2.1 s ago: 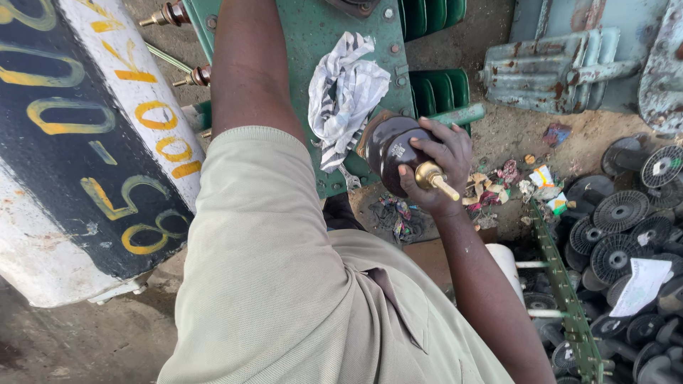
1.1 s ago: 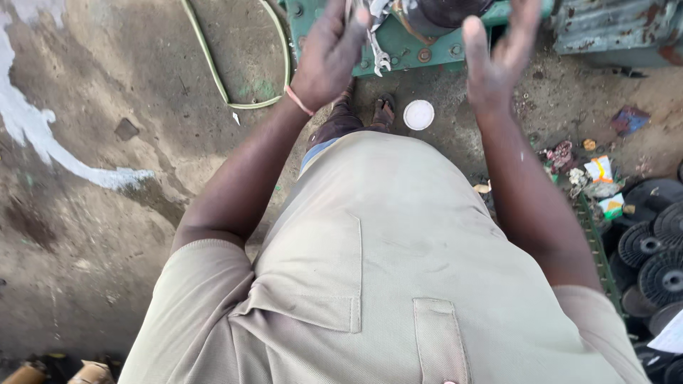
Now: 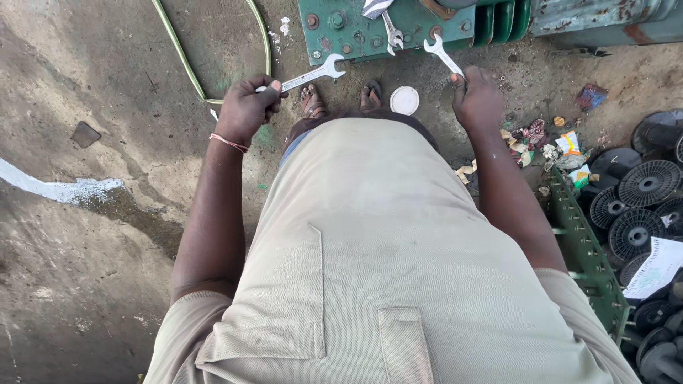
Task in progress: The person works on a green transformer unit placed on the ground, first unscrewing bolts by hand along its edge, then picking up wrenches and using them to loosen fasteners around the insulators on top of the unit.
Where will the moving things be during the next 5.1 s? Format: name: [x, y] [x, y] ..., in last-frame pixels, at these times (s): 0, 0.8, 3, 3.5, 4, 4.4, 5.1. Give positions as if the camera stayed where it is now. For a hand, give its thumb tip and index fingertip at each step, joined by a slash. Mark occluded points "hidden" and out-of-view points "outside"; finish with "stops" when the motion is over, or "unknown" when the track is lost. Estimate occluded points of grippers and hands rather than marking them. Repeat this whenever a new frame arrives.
large silver open-ended wrench: [302, 79] [324, 97] [511, 191] [486, 204] [502, 163] [457, 66] [350, 14]
silver open-ended wrench: [449, 63] [433, 49] [509, 170] [482, 181] [494, 143] [459, 40] [490, 59]
left hand: [281, 84]/[283, 94] [319, 130]/[328, 114] unknown
right hand: [453, 71]/[464, 74] [437, 52]/[442, 48] [499, 172]/[488, 181] [475, 187]/[464, 191] [486, 144]/[480, 158] [443, 59]/[444, 68] [537, 44]/[475, 27]

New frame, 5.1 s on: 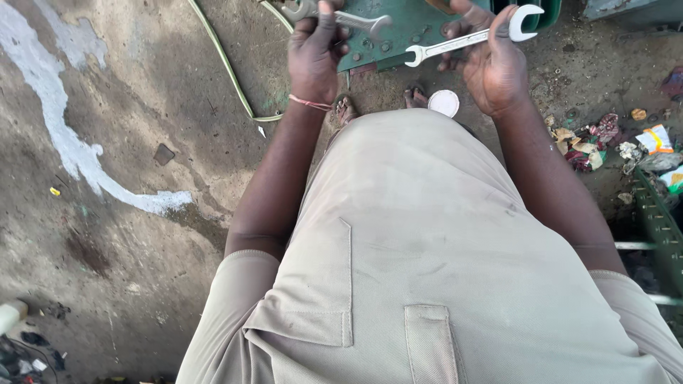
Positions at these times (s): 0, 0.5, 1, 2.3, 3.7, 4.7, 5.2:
large silver open-ended wrench: [339, 17] [370, 42] [386, 65] [369, 122] [391, 107] [368, 64] hidden
silver open-ended wrench: [473, 38] [521, 121] [481, 110] [460, 60] [450, 66] stops
left hand: [326, 2]/[338, 4] [355, 59]/[354, 52] [376, 69]/[380, 76] [373, 121]/[370, 120] [391, 109]/[396, 103] [373, 33]/[368, 18] unknown
right hand: [515, 16]/[457, 10] [532, 127]/[521, 112] [491, 115]/[484, 107] [464, 51]/[477, 61] [462, 55]/[465, 63] [459, 51]/[462, 64] [460, 46]/[462, 60]

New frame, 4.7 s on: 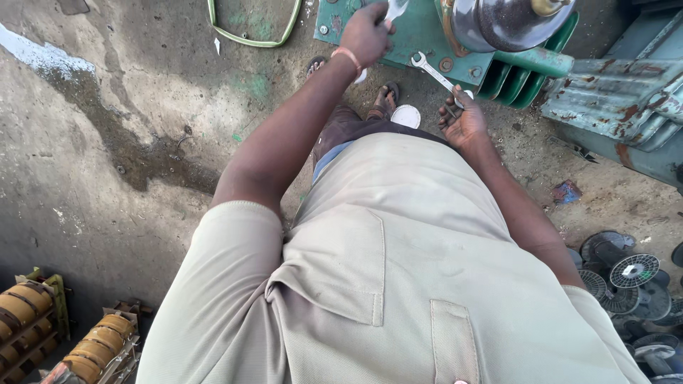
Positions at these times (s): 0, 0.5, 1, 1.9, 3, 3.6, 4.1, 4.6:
large silver open-ended wrench: [378, 37] hidden hidden [400, 51] [417, 50] [418, 54] [422, 59] [435, 61]
silver open-ended wrench: [442, 79] [444, 78] [446, 77] [467, 53] [473, 49] [441, 66] [434, 69] [426, 59]
right hand: [455, 74]/[451, 86] [460, 71]/[454, 84] [459, 73]/[454, 83] [482, 49]/[479, 56] [486, 45]/[482, 59] [426, 78]/[423, 88] [419, 73]/[410, 82] [410, 42]/[395, 58]

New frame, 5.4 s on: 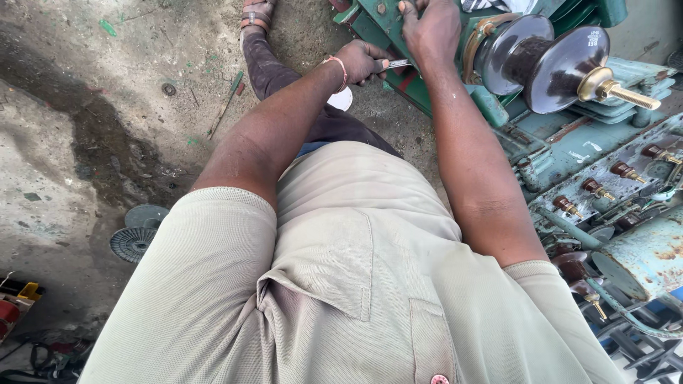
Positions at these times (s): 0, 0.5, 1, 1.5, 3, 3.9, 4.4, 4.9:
large silver open-ended wrench: [391, 65] [388, 66] [381, 65] [378, 65] [363, 76] [344, 64] stops
silver open-ended wrench: hidden hidden hidden [403, 91] hidden hidden [391, 117] [389, 81]
left hand: [397, 61]/[401, 59] [395, 62]/[400, 59] [394, 62]/[396, 62] [385, 62]/[391, 58] [400, 38]/[393, 43] [377, 22]/[371, 26] [376, 30]/[371, 31] [379, 31]/[371, 35]

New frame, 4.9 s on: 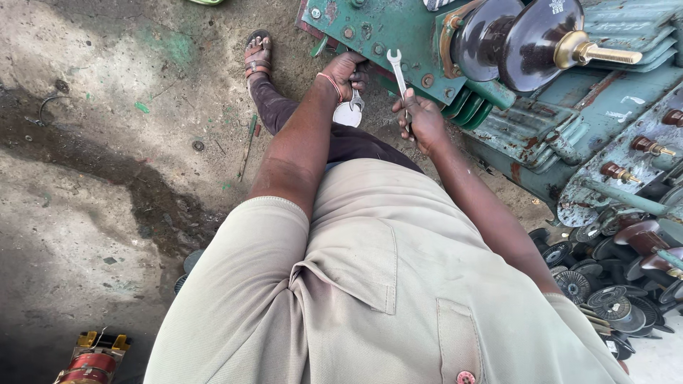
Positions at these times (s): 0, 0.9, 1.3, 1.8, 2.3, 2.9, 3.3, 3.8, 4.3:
large silver open-ended wrench: [354, 87] [356, 92] [358, 92] [362, 95] [369, 95] [368, 100] [361, 90] [371, 71] [366, 88]
silver open-ended wrench: [402, 89] [404, 81] [402, 80] [389, 87] [395, 87] [387, 91] [393, 91] [401, 85] [397, 86]
left hand: [383, 46]/[377, 51] [389, 50]/[386, 59] [393, 48]/[388, 57] [395, 51]/[392, 59] [388, 52]/[387, 53] [389, 52]/[389, 61] [371, 68]/[372, 70] [387, 59]/[381, 42] [392, 58]/[401, 50]
right hand: [406, 89]/[395, 109] [405, 76]/[409, 105] [399, 75]/[402, 103] [390, 78]/[382, 105] [394, 74]/[390, 104] [386, 84]/[379, 108] [394, 78]/[386, 106] stops

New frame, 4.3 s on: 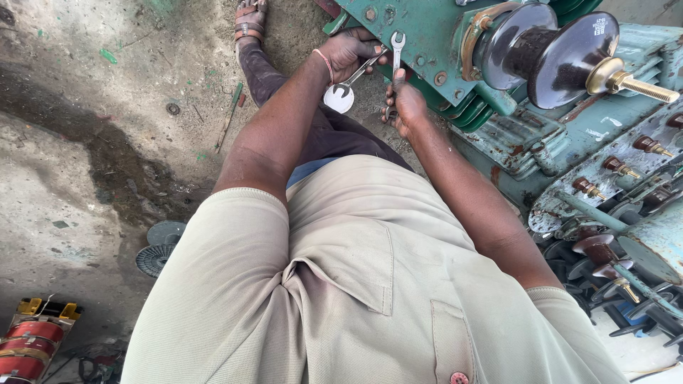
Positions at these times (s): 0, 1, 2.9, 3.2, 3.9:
large silver open-ended wrench: [363, 69] hidden outside stops
silver open-ended wrench: [396, 73] [375, 60] [396, 71] stops
left hand: [396, 42]/[406, 35] [391, 52]/[397, 46] unknown
right hand: [398, 60]/[385, 88] [375, 43]/[358, 54] [395, 57]/[381, 69] stops

